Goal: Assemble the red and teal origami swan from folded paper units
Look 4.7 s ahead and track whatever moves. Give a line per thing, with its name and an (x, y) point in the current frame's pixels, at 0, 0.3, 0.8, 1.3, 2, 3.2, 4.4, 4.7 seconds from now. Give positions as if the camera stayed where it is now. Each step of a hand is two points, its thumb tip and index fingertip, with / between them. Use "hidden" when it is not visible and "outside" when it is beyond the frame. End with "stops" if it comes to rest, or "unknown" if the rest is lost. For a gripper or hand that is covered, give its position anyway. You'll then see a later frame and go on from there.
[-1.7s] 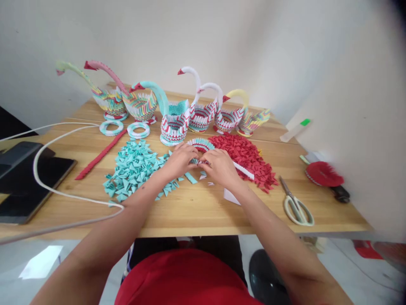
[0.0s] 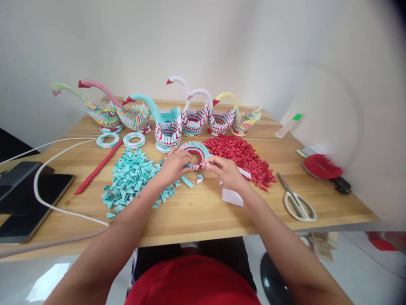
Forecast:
teal folded paper unit: (199, 176) (199, 176) (199, 176) (201, 172) (202, 169) (201, 168) (183, 150) (184, 150)
left hand: (193, 168)/(193, 165) (191, 169)/(194, 162) (190, 167)/(193, 161) (189, 167)/(192, 161) (201, 169)/(202, 170) (201, 167)/(197, 178) (185, 150)/(185, 154) (187, 152)/(187, 156)
right hand: (207, 166)/(203, 164) (210, 174)/(208, 177) (203, 174)/(201, 175) (206, 173)/(204, 175) (204, 169)/(204, 170) (203, 167)/(200, 168) (194, 177)/(188, 175) (200, 177)/(197, 178)

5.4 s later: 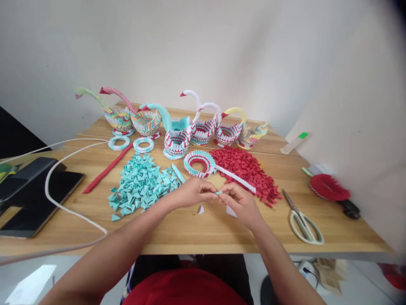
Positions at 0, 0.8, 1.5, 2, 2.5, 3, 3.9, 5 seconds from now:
teal folded paper unit: (218, 193) (212, 180) (193, 161) (185, 164) (197, 169) (211, 175) (211, 175) (202, 171)
left hand: (218, 198)/(217, 202) (209, 183)/(203, 189) (194, 163)/(194, 165) (195, 163)/(195, 165) (214, 180)/(214, 182) (211, 172)/(206, 178) (210, 178)/(211, 177) (206, 166)/(205, 159)
right hand: (219, 194)/(218, 193) (213, 182)/(213, 182) (213, 177)/(209, 178) (201, 184)/(197, 184) (212, 181)/(213, 182) (215, 177)/(213, 174) (216, 177)/(213, 172) (203, 167)/(204, 169)

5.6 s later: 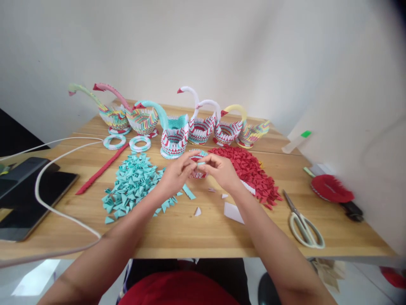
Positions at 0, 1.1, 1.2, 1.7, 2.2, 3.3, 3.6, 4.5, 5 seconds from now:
left hand: (197, 164)/(200, 153) (199, 178)/(199, 172) (199, 178)/(199, 172) (200, 178)/(199, 171) (200, 179)/(199, 173) (198, 180)/(199, 172) (198, 179)/(197, 175) (202, 180)/(201, 176) (200, 180)/(201, 175)
right hand: (199, 166)/(199, 165) (204, 168)/(201, 169) (204, 167)/(202, 169) (204, 168)/(202, 169) (203, 169)/(200, 170) (203, 174)/(203, 174) (200, 177)/(199, 176) (220, 186)/(218, 187) (210, 189)/(209, 186)

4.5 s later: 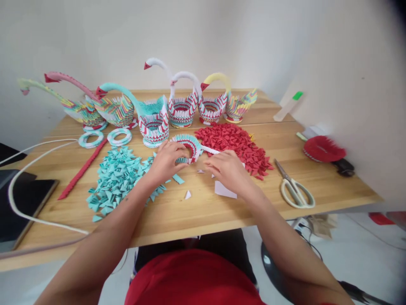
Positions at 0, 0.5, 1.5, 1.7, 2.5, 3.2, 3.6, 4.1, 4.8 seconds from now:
white folded paper unit: (188, 195) (188, 195) (188, 195) (188, 195) (188, 195) (188, 195) (188, 195) (188, 195) (206, 184)
white folded paper unit: (213, 175) (213, 175) (213, 175) (213, 175) (213, 175) (213, 166) (205, 174) hidden hidden
left hand: (188, 164)/(187, 159) (187, 163)/(187, 159) (184, 162)/(186, 155) (184, 162)/(185, 156) (184, 161)/(185, 156) (195, 169)/(195, 171) (203, 176)/(202, 176) (193, 167)/(192, 170) (199, 173)/(197, 178)
right hand: (206, 166)/(204, 167) (197, 170)/(196, 168) (203, 160)/(201, 163) (202, 171)/(200, 172) (215, 173)/(210, 173) (215, 169)/(208, 156) (209, 175)/(198, 164) (202, 181)/(198, 182) (204, 187)/(203, 185)

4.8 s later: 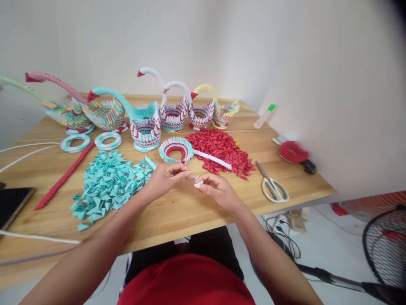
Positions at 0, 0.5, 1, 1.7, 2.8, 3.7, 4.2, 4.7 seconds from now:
white folded paper unit: (199, 184) (194, 178) (190, 174) (186, 165) (184, 151) (181, 162) hidden hidden
left hand: (192, 174)/(190, 178) (195, 175)/(191, 176) (191, 171)/(187, 170) (183, 163)/(186, 164) (177, 158)/(184, 154) (179, 164)/(184, 156) (180, 164)/(181, 160) (179, 163)/(180, 157)
right hand: (197, 187)/(196, 185) (197, 180)/(193, 177) (193, 178)/(190, 173) (187, 163)/(188, 165) (185, 152)/(183, 151) (185, 160)/(182, 161) (184, 160)/(181, 162) (187, 162)/(183, 157)

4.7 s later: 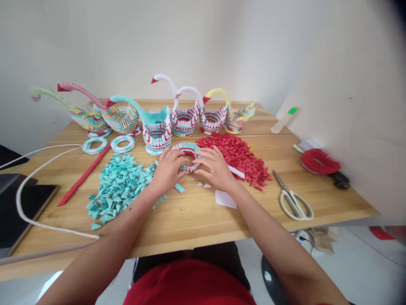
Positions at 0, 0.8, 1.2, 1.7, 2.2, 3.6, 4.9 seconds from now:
right hand: (196, 169)/(192, 163) (195, 166)/(192, 160) (203, 164)/(196, 157) (194, 166)/(192, 167) (188, 170)/(188, 169) (187, 170)/(186, 169) (206, 182)/(203, 181)

